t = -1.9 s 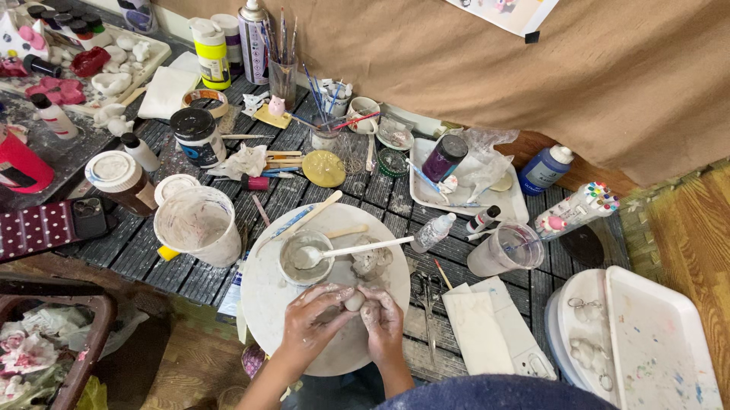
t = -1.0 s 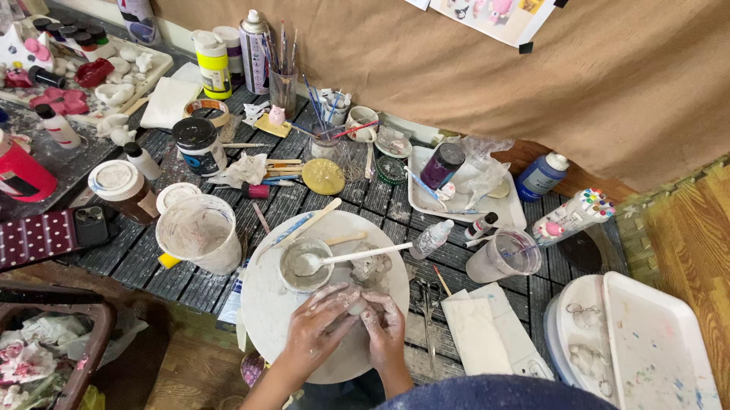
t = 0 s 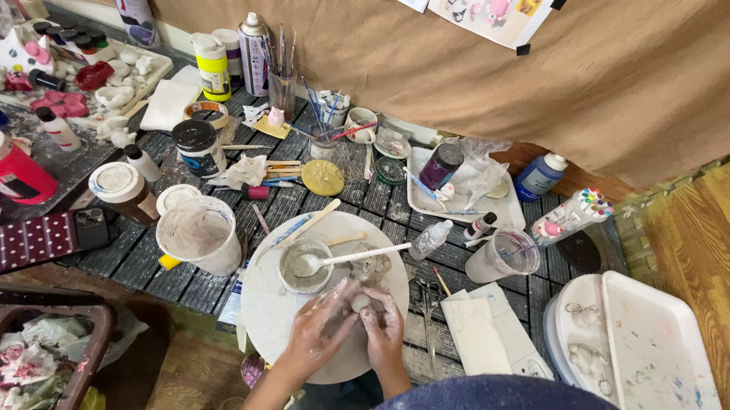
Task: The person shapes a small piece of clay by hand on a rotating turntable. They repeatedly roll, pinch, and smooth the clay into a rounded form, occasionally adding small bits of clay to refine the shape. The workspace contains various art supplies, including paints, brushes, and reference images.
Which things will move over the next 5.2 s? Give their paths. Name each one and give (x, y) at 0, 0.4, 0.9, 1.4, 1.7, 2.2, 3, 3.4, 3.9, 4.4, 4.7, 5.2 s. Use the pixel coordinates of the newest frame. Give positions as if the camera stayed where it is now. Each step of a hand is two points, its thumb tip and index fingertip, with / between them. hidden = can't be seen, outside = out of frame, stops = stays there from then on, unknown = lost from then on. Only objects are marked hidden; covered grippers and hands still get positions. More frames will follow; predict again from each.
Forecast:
small gray clay ball: (360, 303) (356, 300) (353, 304) (350, 303) (350, 302) (352, 306) (327, 309) (327, 311) (335, 319) (339, 321) (343, 324) (349, 314)
left hand: (357, 320)/(345, 278) (350, 314)/(339, 280) (353, 321)/(351, 286) (351, 318)/(350, 289) (350, 317)/(349, 289) (350, 319)/(351, 294) (339, 313)/(336, 294) (332, 311)/(335, 305) (332, 320)/(348, 317) (336, 323)/(349, 304) (344, 326)/(354, 323) (361, 326)/(366, 299)
right hand: (364, 308)/(363, 291) (365, 308)/(366, 292) (363, 309)/(364, 305) (361, 307)/(361, 301) (363, 307)/(363, 295) (364, 306)/(361, 297) (379, 263)/(382, 255) (344, 323)/(350, 302) (339, 329)/(341, 312) (346, 321)/(348, 319) (372, 288)/(369, 284) (370, 266)/(372, 255)

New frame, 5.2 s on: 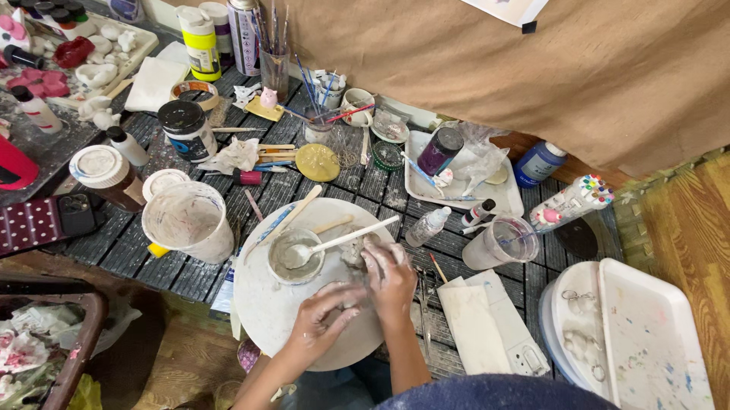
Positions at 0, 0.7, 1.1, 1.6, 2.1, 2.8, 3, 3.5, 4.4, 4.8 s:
small gray clay ball: (346, 303) (360, 303) hidden hidden hidden hidden hidden hidden hidden (356, 287)
left hand: (358, 315)/(362, 288) (362, 337)/(354, 282) (356, 335)/(373, 277) (343, 327)/(376, 273) (317, 315)/(362, 266) (310, 324)/(358, 270) (303, 313)/(347, 271) (290, 308)/(355, 264) (379, 323)/(381, 290) (356, 303)/(349, 270)
right hand: (367, 254)/(369, 244) (371, 298)/(372, 261) (405, 334)/(398, 272) (398, 323)/(411, 276) (380, 318)/(409, 269) (325, 357)/(359, 303) (344, 335)/(375, 283) (313, 340)/(344, 288) (424, 282)/(427, 252) (357, 296)/(358, 276)

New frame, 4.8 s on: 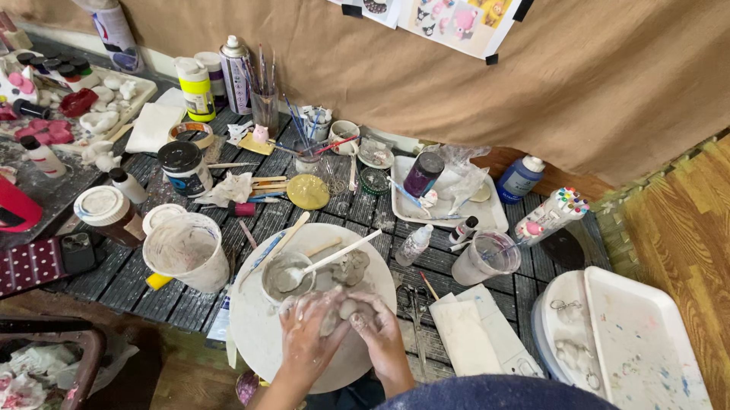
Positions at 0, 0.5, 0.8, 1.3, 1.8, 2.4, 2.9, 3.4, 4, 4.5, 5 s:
small gray clay ball: (349, 309) (347, 313) (347, 311) (350, 314) (343, 313) (340, 313) (335, 306) (342, 316) (352, 316) (352, 324) (343, 327)
left hand: (350, 324)/(341, 291) (349, 329)/(339, 303) (342, 327)/(327, 291) (348, 328)/(340, 296) (344, 325)/(335, 304) (339, 326)/(334, 304) (333, 319)/(330, 296) (346, 330)/(339, 307) (346, 336)/(347, 304) (355, 342)/(346, 311) (354, 342)/(349, 310)
right hand: (351, 318)/(352, 298) (354, 320)/(354, 306) (349, 322)/(351, 306) (353, 319)/(353, 298) (384, 305)/(368, 311) (354, 313)/(352, 308) (366, 261)/(361, 249) (354, 317)/(346, 299) (360, 320)/(359, 304) (354, 329)/(358, 308) (367, 325)/(362, 323)

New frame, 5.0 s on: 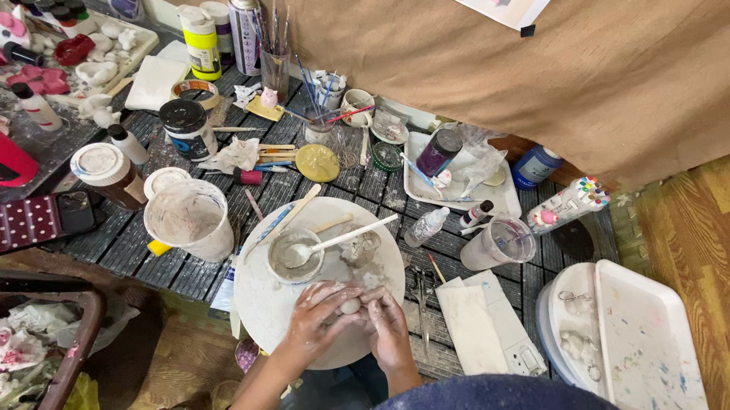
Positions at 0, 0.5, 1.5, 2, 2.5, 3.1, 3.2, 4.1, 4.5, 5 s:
left hand: (362, 321)/(358, 289) (359, 314)/(349, 276) (355, 318)/(353, 296) (356, 317)/(349, 284) (362, 319)/(356, 292) (361, 315)/(357, 286) (360, 316)/(359, 287) (359, 316)/(352, 291) (350, 309)/(350, 280) (353, 309)/(349, 277)
right hand: (374, 304)/(368, 301) (374, 310)/(370, 283) (369, 304)/(357, 294) (356, 311)/(359, 286) (375, 303)/(357, 296) (372, 304)/(366, 293) (368, 309)/(366, 298) (368, 305)/(365, 292) (359, 303)/(360, 290) (360, 300)/(360, 285)

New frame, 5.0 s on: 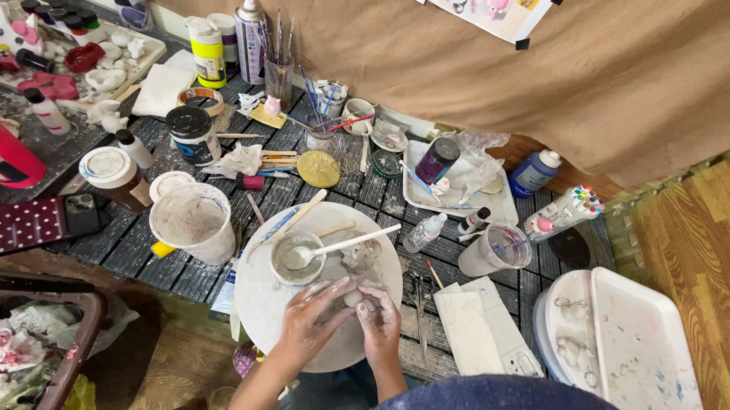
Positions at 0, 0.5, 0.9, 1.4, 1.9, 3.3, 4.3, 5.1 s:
small gray clay ball: (352, 297) (357, 303) (350, 305) (347, 302) (342, 301) (336, 298) (324, 296) (333, 297)
left hand: (353, 312)/(349, 280) (355, 318)/(358, 283) (356, 318)/(353, 294) (354, 315)/(346, 285) (350, 312)/(344, 284) (347, 310)/(341, 287) (334, 305)/(328, 285) (338, 307)/(315, 271)
right hand: (360, 304)/(361, 290) (363, 303)/(358, 292) (368, 304)/(359, 294) (362, 305)/(359, 300) (396, 291)/(381, 297) (337, 268)/(361, 222) (342, 281)/(357, 240) (339, 306)/(346, 290)

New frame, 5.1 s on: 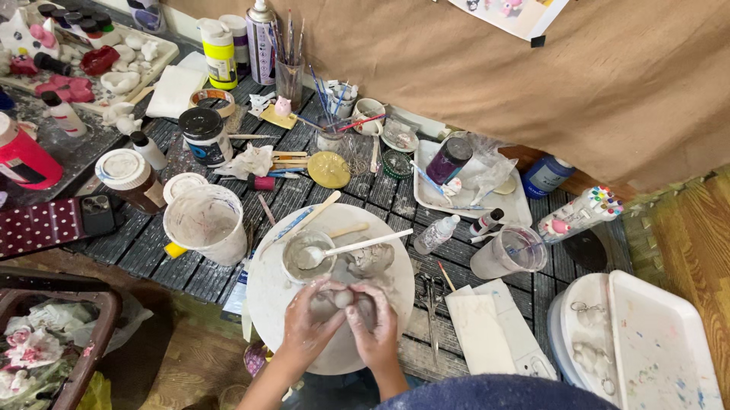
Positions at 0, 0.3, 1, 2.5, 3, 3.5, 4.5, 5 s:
small gray clay ball: (343, 298) (358, 297) (355, 301) (331, 293) (326, 293) stops
left hand: (349, 309)/(326, 273) (356, 318)/(350, 282) (357, 314)/(352, 284) (340, 301)/(334, 280) (338, 300)/(333, 282) stops
right hand: (350, 308)/(356, 292) (365, 300)/(364, 285) (381, 300)/(362, 292) (391, 253)/(397, 246) (387, 260)/(388, 247) (391, 263)/(394, 257) (369, 289)/(371, 275) (370, 290)/(370, 278)

